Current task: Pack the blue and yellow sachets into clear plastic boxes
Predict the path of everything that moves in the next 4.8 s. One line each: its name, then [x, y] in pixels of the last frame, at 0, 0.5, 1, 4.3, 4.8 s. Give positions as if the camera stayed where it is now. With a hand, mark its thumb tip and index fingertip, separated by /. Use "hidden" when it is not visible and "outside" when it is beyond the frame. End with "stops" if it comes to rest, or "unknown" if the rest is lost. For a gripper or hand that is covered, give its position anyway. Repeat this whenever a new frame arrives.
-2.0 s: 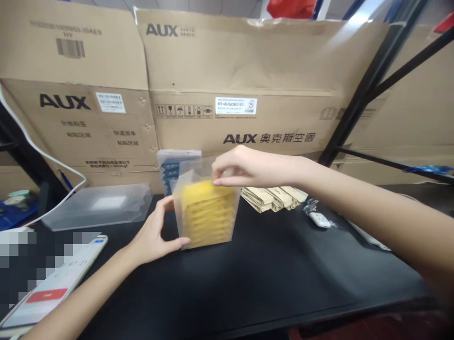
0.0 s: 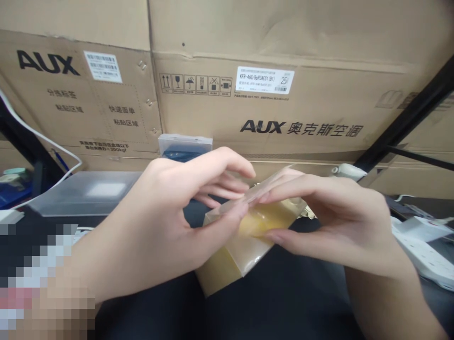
clear plastic box of yellow sachets: [238, 241] [236, 238] [234, 237] [221, 261] [220, 260]
right hand: [267, 237]/[258, 206] [265, 231]/[271, 208] [259, 220]/[274, 203] [280, 248]/[254, 197] [268, 221]/[256, 192]

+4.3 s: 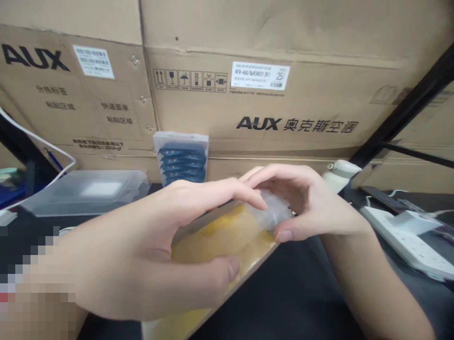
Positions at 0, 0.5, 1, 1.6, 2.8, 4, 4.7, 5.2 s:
clear plastic box of yellow sachets: [213, 257] [212, 256] [213, 256] [213, 254] [213, 256] [233, 207] [234, 190] [232, 182]
yellow sachet: hidden hidden hidden hidden hidden [235, 181] [232, 165] [232, 159]
left hand: [227, 251]/[286, 211] [228, 264]/[273, 210] [228, 258]/[269, 215] [236, 247]/[272, 215] [228, 246]/[268, 209] [217, 199]/[230, 170] [215, 203]/[228, 177] [215, 203]/[225, 176]
right hand: [271, 243]/[247, 193] [261, 217]/[249, 188] [270, 220]/[258, 200] [261, 211]/[260, 208] [273, 242]/[257, 201] [257, 195]/[248, 166] [248, 174]/[248, 154] [246, 169]/[248, 150]

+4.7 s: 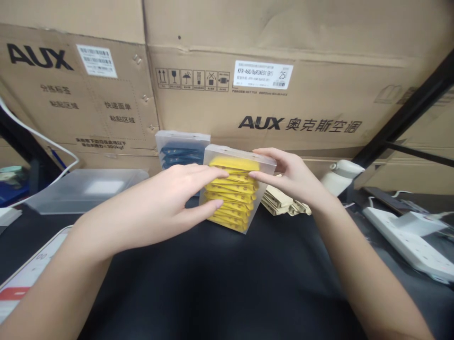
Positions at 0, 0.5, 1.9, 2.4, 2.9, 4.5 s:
clear plastic box of yellow sachets: [236, 189] [234, 181] [232, 178] [230, 174] [230, 170] [227, 168]
yellow sachet: [234, 164] [234, 159] [232, 158] [231, 153] [230, 150] [228, 149]
clear plastic box with open flaps: [88, 190] [88, 190] [88, 190] [88, 190] [88, 190] [160, 224]
left hand: [218, 202]/[231, 176] [218, 202]/[228, 176] [223, 174]/[195, 206] unknown
right hand: [250, 173]/[251, 154] [248, 169]/[250, 150] [250, 181]/[253, 144] [249, 173]/[257, 145] [249, 171]/[258, 144] [248, 171]/[261, 140]

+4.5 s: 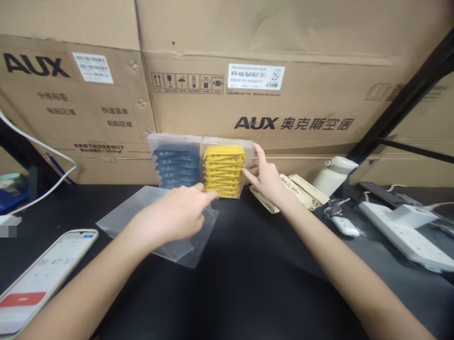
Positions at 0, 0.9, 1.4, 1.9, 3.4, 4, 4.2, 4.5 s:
clear plastic box with open flaps: [160, 225] [182, 227] [200, 230] [206, 231] stops
beige sachet with black lettering: hidden hidden hidden hidden [273, 191] [276, 176] [260, 174] [252, 181]
left hand: [195, 211]/[214, 201] [167, 199]/[162, 182] [179, 209]/[176, 190] [182, 213]/[178, 202] [185, 205]/[175, 203] [187, 189]/[182, 187] [200, 182]/[199, 174] [238, 204]/[235, 177]
right hand: [244, 170]/[256, 140] [245, 169]/[253, 143] [263, 172]/[264, 169] [259, 186]/[264, 180] [262, 192]/[269, 187] [268, 180]/[274, 172] [263, 175]/[263, 171] [258, 185]/[254, 185]

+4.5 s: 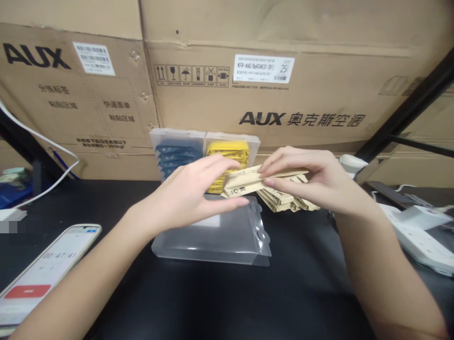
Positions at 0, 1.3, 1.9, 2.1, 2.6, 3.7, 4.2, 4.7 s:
clear plastic box with open flaps: [211, 232] [211, 232] [200, 221] [197, 222] [220, 242] [235, 263] [228, 226] [228, 227]
beige sachet with black lettering: [259, 178] [257, 184] [285, 193] [266, 212] [232, 243] [187, 233] [185, 229] [185, 229]
left hand: [244, 202]/[241, 174] [202, 172]/[197, 166] [177, 204]/[171, 194] [171, 203]/[167, 194] [188, 215]/[186, 206] [195, 220]/[198, 201] [185, 212]/[190, 202] [188, 214]/[189, 208]
right hand: [266, 183]/[261, 183] [262, 188]/[258, 188] [294, 193]/[297, 183] [277, 205]/[274, 198] [258, 243]/[240, 236] [212, 242]/[206, 227] [270, 195]/[266, 196] [270, 202]/[270, 191]

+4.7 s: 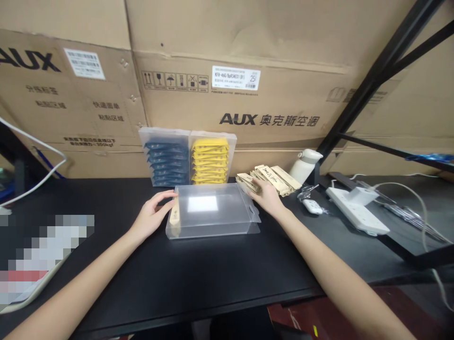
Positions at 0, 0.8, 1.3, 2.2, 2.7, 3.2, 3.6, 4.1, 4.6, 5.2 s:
clear plastic box with open flaps: [211, 211] [212, 212] [188, 226] [186, 216] [186, 212] [185, 210] [189, 210] [196, 208] [222, 226] [228, 225]
beige sachet with black lettering: [175, 214] [175, 214] [160, 198] [157, 196] [155, 197] [154, 197] [159, 198] [164, 199] [183, 208] [189, 204]
beige sachet with small print: [248, 182] [255, 175] [251, 191] [230, 219] [238, 221] [236, 202] [220, 201] [213, 217] [209, 227] [209, 211]
left hand: [176, 200]/[178, 197] [182, 210]/[181, 193] [157, 193]/[156, 183] [148, 195]/[152, 189] [146, 197]/[152, 188] [146, 198]/[153, 188] [153, 197]/[158, 190] [164, 197]/[166, 191] [187, 215]/[191, 199] [191, 219]/[197, 201]
right hand: [248, 190]/[248, 181] [260, 179]/[260, 171] [264, 177]/[262, 181] [244, 212]/[243, 203] [251, 213]/[251, 204] [247, 203]/[253, 195] [231, 201]/[237, 197] [227, 209]/[221, 205] [222, 225]/[215, 217] [221, 215]/[224, 202]

